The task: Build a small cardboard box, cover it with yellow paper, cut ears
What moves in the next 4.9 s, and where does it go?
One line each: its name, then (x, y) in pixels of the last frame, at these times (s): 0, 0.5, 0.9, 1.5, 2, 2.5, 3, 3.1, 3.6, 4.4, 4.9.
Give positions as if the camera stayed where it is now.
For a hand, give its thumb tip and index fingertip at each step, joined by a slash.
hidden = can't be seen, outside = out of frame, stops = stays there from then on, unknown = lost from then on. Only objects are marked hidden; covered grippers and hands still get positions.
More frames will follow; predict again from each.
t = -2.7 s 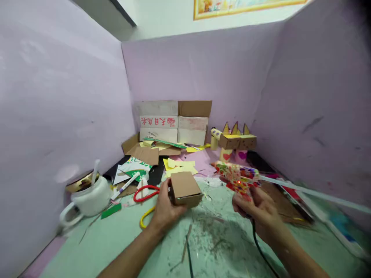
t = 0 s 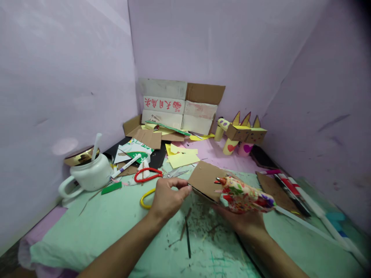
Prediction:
small brown cardboard box: (206, 182) (205, 185) (206, 183) (206, 186) (210, 184) (206, 185) (209, 186) (210, 185) (211, 187) (189, 176) (190, 177)
floral patterned hot glue gun: (243, 196) (231, 216) (234, 211) (244, 189) (247, 186) (243, 194) (248, 189) (249, 188) (247, 186) (234, 187) (223, 196)
left hand: (190, 187)/(190, 187) (182, 191)/(185, 196) (183, 189)/(187, 194) (186, 185)/(188, 191) (179, 181)/(177, 188) (187, 183)/(191, 188) (181, 170)/(178, 182) (175, 167)/(168, 182) (193, 190)/(189, 173) (197, 188)/(181, 162) (196, 193)/(183, 162)
right hand: (212, 202)/(224, 176) (218, 209)/(222, 212) (215, 204)/(220, 200) (212, 200)/(218, 184) (217, 194)/(224, 184) (212, 202)/(218, 186) (216, 198)/(220, 183) (218, 196)/(223, 182) (219, 198)/(220, 179) (222, 200)/(215, 190) (216, 209)/(207, 202)

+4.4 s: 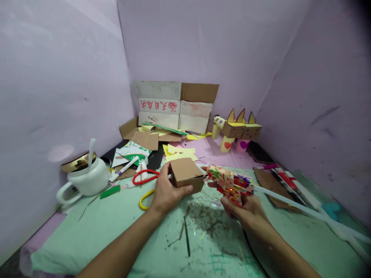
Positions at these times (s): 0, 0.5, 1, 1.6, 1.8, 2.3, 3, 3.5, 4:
floral patterned hot glue gun: (230, 184) (219, 193) (217, 196) (217, 197) (216, 197) (217, 198) (218, 196) (219, 194) hidden
right hand: (218, 197)/(212, 188) (213, 206)/(204, 200) (211, 209)/(201, 199) (211, 210)/(206, 209) (210, 210)/(207, 208) (210, 210)/(208, 206) (211, 210)/(208, 206) (213, 207)/(212, 210) unknown

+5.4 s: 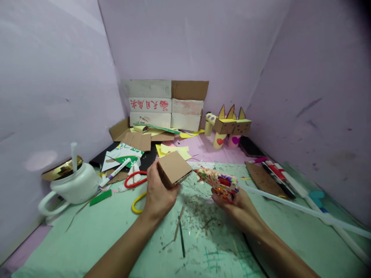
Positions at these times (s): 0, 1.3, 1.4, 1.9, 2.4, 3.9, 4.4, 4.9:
small brown cardboard box: hidden (180, 175) (181, 175) (182, 176) (183, 177) (194, 187) stops
floral patterned hot glue gun: (219, 184) (228, 194) (229, 194) (229, 196) (228, 196) (194, 161) stops
right hand: (213, 195)/(216, 198) (223, 206)/(218, 203) (223, 205)/(219, 203) (223, 206)/(220, 205) (224, 205)/(222, 207) (207, 208)/(205, 162) (200, 200)/(199, 168) (202, 199)/(199, 169)

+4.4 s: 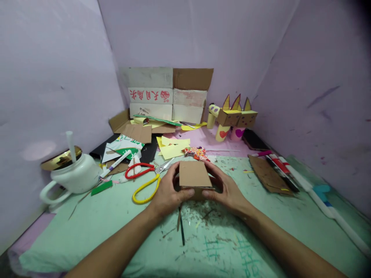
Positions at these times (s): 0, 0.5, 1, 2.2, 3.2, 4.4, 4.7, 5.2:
small brown cardboard box: (194, 179) (195, 179) (195, 179) (196, 181) (196, 181) (200, 185) stops
left hand: (196, 192)/(186, 163) (196, 191)/(187, 163) (197, 191)/(187, 163) (187, 192)/(187, 163) (188, 193)/(186, 162) (193, 186)/(195, 167) stops
right hand: (201, 192)/(201, 160) (203, 191)/(201, 161) (204, 190)/(201, 161) (205, 191)/(202, 162) (207, 192)/(203, 162) (210, 185)/(205, 167) stops

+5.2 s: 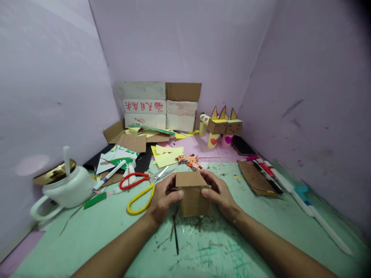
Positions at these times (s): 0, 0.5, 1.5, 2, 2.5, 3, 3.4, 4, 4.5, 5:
left hand: (183, 193)/(187, 174) (183, 193)/(187, 174) (183, 205)/(187, 177) (184, 203)/(186, 175) (185, 200)/(183, 171) (190, 199)/(185, 172) (189, 202)/(186, 172) stops
right hand: (201, 190)/(197, 175) (201, 191)/(196, 176) (203, 209)/(196, 175) (204, 204)/(196, 171) (201, 200)/(195, 168) (201, 197)/(194, 168) (200, 199)/(195, 169) stops

